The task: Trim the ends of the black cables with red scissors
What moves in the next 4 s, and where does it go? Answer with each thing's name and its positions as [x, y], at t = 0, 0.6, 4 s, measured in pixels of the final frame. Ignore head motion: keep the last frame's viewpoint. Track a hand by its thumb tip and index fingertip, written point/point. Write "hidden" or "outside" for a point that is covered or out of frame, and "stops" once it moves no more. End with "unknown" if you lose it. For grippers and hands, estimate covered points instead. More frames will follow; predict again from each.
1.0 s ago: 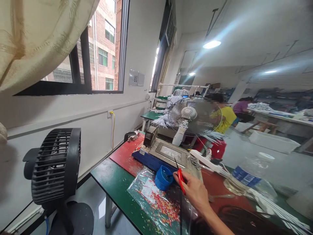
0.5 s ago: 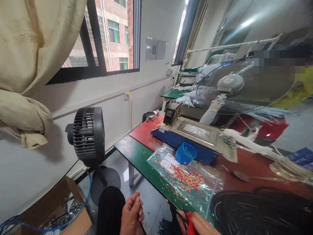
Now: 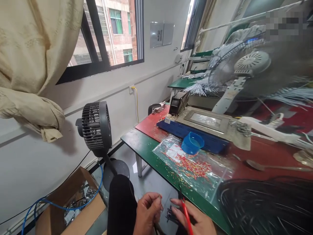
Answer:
red-handled scissors: [186, 213] [196, 214] hidden
small bunch of black cables: [172, 215] [180, 219] [181, 221]
left hand: [160, 198]/[160, 200] [179, 212]/[178, 219] [180, 217]/[179, 217]
right hand: [175, 210]/[173, 204] [184, 207]/[181, 217] unknown

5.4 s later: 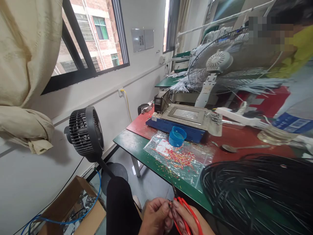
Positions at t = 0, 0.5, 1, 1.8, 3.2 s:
right hand: [171, 198]/[174, 217] [171, 203]/[173, 221] [174, 198]/[179, 225] [178, 200]/[173, 212] [173, 203]/[169, 203]

